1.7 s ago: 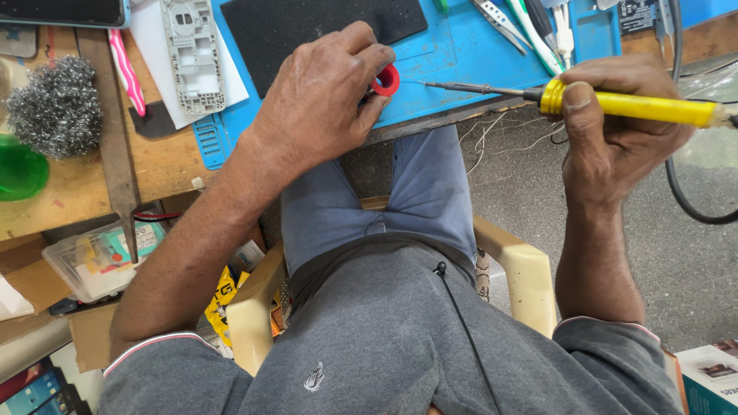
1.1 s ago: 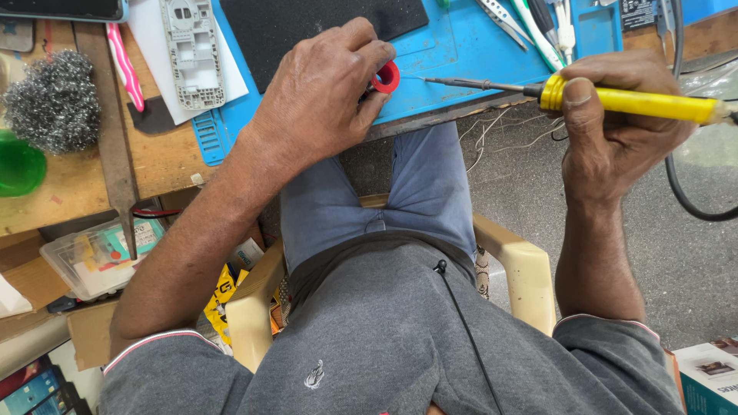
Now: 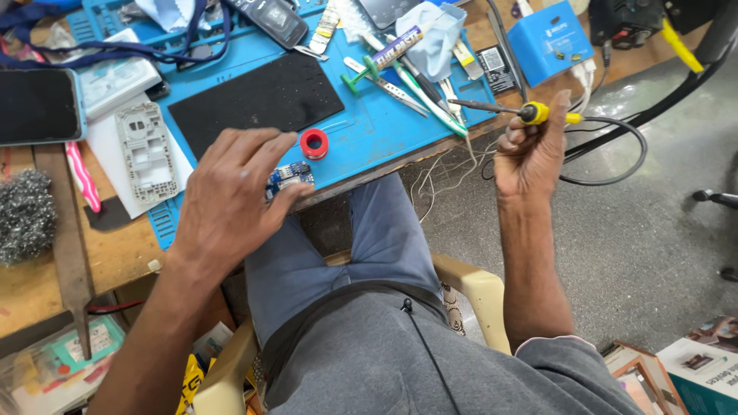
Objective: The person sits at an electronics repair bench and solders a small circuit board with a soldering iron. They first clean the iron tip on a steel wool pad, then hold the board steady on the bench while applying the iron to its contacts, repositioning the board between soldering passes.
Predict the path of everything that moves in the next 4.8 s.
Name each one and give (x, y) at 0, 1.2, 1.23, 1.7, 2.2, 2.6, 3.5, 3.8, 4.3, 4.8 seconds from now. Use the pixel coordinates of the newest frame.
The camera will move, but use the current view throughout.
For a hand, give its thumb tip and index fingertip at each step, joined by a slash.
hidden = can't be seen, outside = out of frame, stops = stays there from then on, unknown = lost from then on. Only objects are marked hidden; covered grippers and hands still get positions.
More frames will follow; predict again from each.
yellow-handled soldering iron: (534, 113) (419, 162) (419, 162) (416, 161) (416, 165) (418, 167) (414, 166) stops
left hand: (305, 190)/(290, 138) (285, 196)/(279, 167) (285, 196)/(278, 168) (287, 196)/(280, 168) (287, 195)/(279, 168) (287, 195)/(279, 168) stops
right hand: (573, 101)/(536, 117) (426, 161)/(431, 144) (425, 161)/(430, 144) (420, 160)/(427, 142) (423, 163)/(427, 146) stops

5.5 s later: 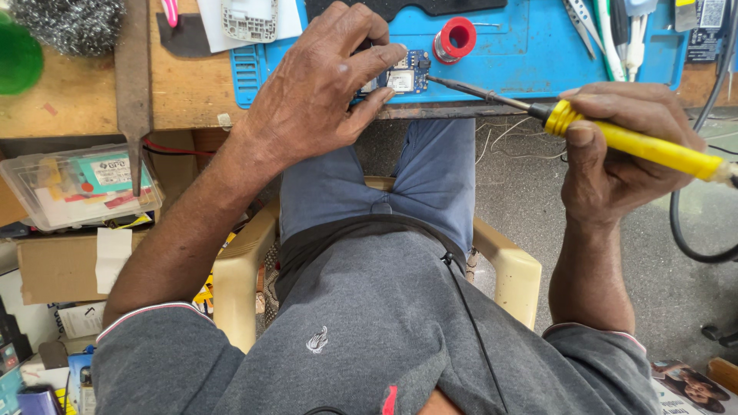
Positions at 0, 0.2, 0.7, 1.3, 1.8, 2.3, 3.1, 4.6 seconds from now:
yellow-handled soldering iron: (560, 118) (560, 121) (559, 117) (563, 122) (560, 122) (610, 115) (657, 119) (627, 84)
small blue circuit board: (384, 78) (384, 78) (384, 78) (382, 76) (381, 76) (382, 76) (383, 78) (423, 88)
left hand: (379, 96)/(391, 59) (378, 96)/(391, 59) (378, 96)/(391, 59) (378, 95)/(391, 59) (378, 94)/(390, 58) (379, 96)/(390, 58) (377, 98)/(393, 55) (440, 58)/(452, 21)
right hand: (574, 126)/(587, 101) (573, 125)/(586, 102) (572, 124)/(586, 100) (573, 126)/(588, 102) (572, 126)/(587, 103) (649, 121)/(643, 102) (714, 119)/(653, 124) (670, 79)/(637, 83)

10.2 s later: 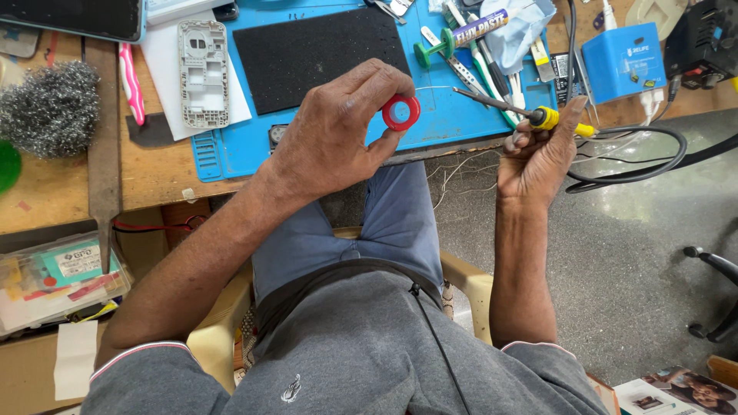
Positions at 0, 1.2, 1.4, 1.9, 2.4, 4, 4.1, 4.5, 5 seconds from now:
yellow-handled soldering iron: (545, 118) (545, 117) (546, 117) (547, 116) (547, 116) (534, 129) (522, 140) (485, 154) (476, 151)
red solder wire spool: (400, 112) (402, 115) (401, 114) (402, 112) (403, 112) hidden (360, 89) stops
small blue circuit board: (280, 136) (280, 136) (280, 136) (280, 136) (280, 136) (280, 136) (280, 136) (327, 140) (327, 141)
right hand: (589, 106)/(544, 117) (588, 106)/(544, 116) (588, 106)/(544, 116) (590, 105)/(544, 116) (590, 105)/(545, 115) (568, 132)/(541, 128) (552, 144)/(536, 129) (501, 152)/(506, 136) (490, 149)/(497, 136)

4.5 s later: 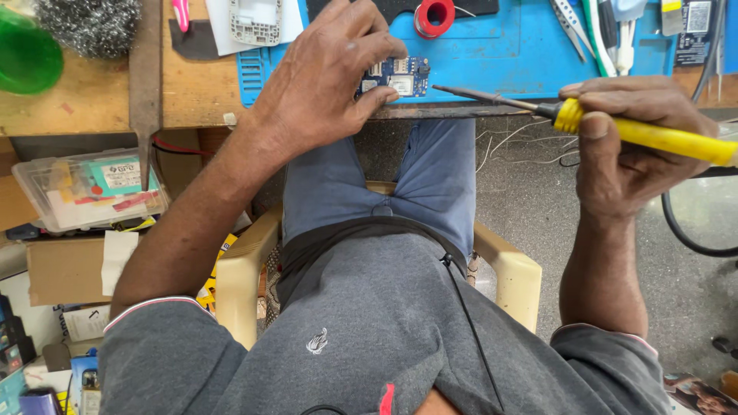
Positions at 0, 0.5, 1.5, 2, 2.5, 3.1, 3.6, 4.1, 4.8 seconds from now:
yellow-handled soldering iron: (568, 116) (560, 112) (563, 111) (643, 102) (641, 122) (637, 115) (564, 114) (559, 114) (558, 117)
right hand: (592, 116)/(602, 98) (580, 110)/(591, 96) (584, 111)/(594, 96) (689, 107)/(664, 97) (693, 116)/(647, 116) (679, 123)/(653, 110) (581, 117)/(597, 100) (576, 113)/(589, 97) (579, 120)/(593, 103)

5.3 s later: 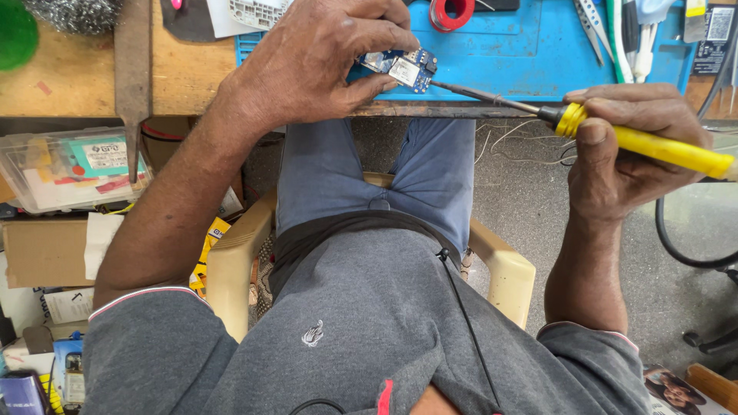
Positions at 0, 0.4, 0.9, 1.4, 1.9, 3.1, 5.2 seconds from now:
yellow-handled soldering iron: (570, 120) (569, 123) (570, 119) (566, 120) (718, 158) (657, 204) (658, 197)
small blue circuit board: (393, 65) (393, 66) (393, 65) (393, 66) (395, 63) (367, 53) (367, 53)
left hand: (383, 83)/(403, 51) (382, 83)/(403, 52) (383, 83)/(403, 51) (381, 83)/(404, 51) (378, 92)/(401, 45) (369, 50)/outside unknown
right hand: (588, 126)/(604, 109) (589, 126)/(605, 111) (589, 121)/(604, 108) (588, 122)/(603, 108) outside (668, 215)/(669, 198) (677, 215)/(663, 206)

